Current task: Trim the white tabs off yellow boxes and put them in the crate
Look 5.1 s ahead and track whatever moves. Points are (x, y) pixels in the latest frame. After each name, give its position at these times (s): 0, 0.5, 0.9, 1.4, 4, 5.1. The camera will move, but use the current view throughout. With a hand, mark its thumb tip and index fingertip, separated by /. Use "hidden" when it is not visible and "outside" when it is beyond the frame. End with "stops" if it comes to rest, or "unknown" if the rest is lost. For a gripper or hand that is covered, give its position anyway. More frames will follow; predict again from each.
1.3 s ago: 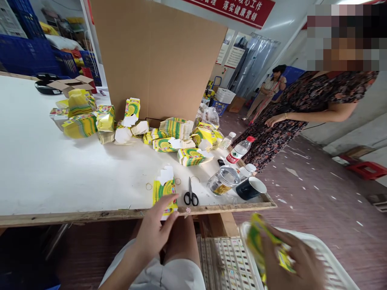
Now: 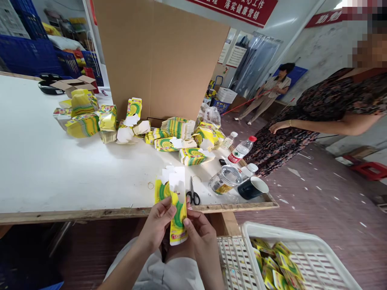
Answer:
yellow carton with green swirl: (178, 213) (186, 214) (188, 233) (186, 231) hidden hidden
left hand: (178, 204)/(184, 198) (181, 212)/(177, 191) (185, 227)/(183, 202) (184, 226)/(183, 199) (135, 181)/(137, 176) (138, 181)/(139, 175)
right hand: (185, 217)/(184, 213) (191, 216)/(197, 199) (198, 216)/(192, 216) (199, 214)/(199, 207) unknown

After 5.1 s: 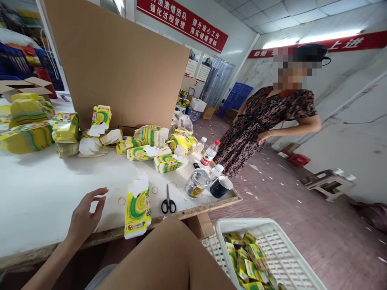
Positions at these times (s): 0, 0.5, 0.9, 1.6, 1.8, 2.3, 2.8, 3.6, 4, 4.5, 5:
yellow carton with green swirl: (138, 209) (138, 209) (138, 209) (140, 207) (140, 206) (141, 226) (150, 229) (154, 233) (162, 243) (167, 255) (167, 248)

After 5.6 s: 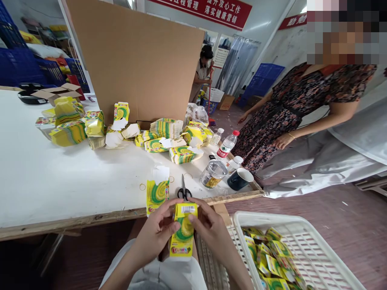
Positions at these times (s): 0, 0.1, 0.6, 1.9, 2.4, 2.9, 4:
yellow carton with green swirl: (184, 229) (185, 231) (271, 231) hidden hidden hidden hidden
yellow carton with green swirl: (158, 194) (158, 194) (158, 194) (166, 209) (174, 208) (181, 234) (186, 228)
left hand: (183, 221)/(184, 199) (184, 223)/(186, 200) (166, 205)/(168, 192) (167, 203)/(175, 197) (173, 205)/(169, 191) (181, 232)/(181, 211) (185, 221)/(186, 199)
right hand: (189, 214)/(187, 200) (193, 212)/(188, 201) (248, 219)/(252, 211) (176, 212)/(176, 208) (180, 210)/(182, 208) (195, 213)/(192, 217) (190, 214)/(190, 200)

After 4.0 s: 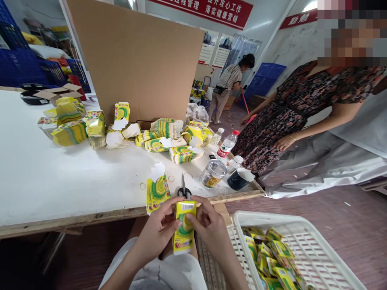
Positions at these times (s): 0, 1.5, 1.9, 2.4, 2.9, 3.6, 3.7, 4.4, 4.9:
yellow carton with green swirl: (158, 192) (166, 206) (171, 205) (179, 226) (181, 219) (165, 213) (158, 206) (159, 201) (169, 211)
left hand: (184, 219)/(186, 198) (163, 198)/(172, 196) (168, 200)/(163, 186) (181, 227)/(179, 202) (180, 221)/(186, 200) (165, 205)/(163, 187) (156, 200)/(154, 184) (157, 200)/(158, 183) (169, 209)/(172, 189)
right hand: (190, 212)/(190, 199) (175, 209)/(175, 207) (177, 209)/(178, 211) (191, 208)/(189, 209) (188, 214)/(187, 199) (170, 201)/(169, 187) (169, 194)/(169, 180) (169, 194)/(169, 180) (174, 205)/(174, 190)

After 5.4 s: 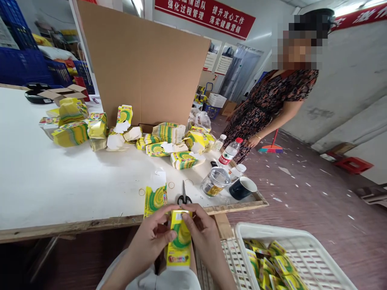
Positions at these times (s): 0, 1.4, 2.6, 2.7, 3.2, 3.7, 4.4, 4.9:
yellow carton with green swirl: (155, 199) (164, 223) (179, 240) (179, 241) (183, 242) (192, 246) hidden hidden
yellow carton with green swirl: hidden (154, 199) (154, 199) (154, 199) (154, 199) (154, 199) (156, 197) (176, 195)
left hand: (180, 230)/(181, 207) (170, 220)/(182, 205) (183, 242)/(183, 209) (182, 239)/(186, 214) (185, 235)/(189, 209) (194, 241)/(195, 217) (155, 208)/(157, 194) (157, 204)/(156, 187)
right hand: (184, 213)/(179, 208) (182, 218)/(182, 217) (200, 220)/(196, 210) (207, 224)/(195, 216) (190, 227)/(191, 214) (198, 223)/(195, 217) (166, 203)/(164, 198) (181, 201)/(182, 201)

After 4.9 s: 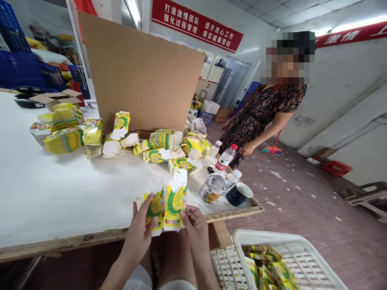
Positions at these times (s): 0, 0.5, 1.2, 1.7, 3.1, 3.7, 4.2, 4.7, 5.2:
yellow carton with green swirl: (175, 203) (176, 233) (187, 242) (188, 251) hidden hidden hidden hidden hidden
yellow carton with green swirl: (155, 208) (155, 208) (155, 208) (155, 208) (155, 208) (167, 224) (169, 227) (170, 230) (176, 229)
left hand: (155, 213)/(154, 195) (175, 226)/(182, 218) (183, 242)/(181, 219) (186, 247)/(188, 221) (164, 220)/(162, 201) (163, 216)/(171, 204) (162, 222)/(178, 212) (168, 226)/(177, 215) (175, 226)/(168, 207)
right hand: (181, 209)/(181, 209) (184, 236)/(180, 236) (195, 235)/(194, 217) (211, 228)/(208, 219) (214, 231)/(214, 226) (181, 225)/(181, 222) (180, 229)/(178, 229) (182, 233)/(181, 229) (183, 235)/(185, 233)

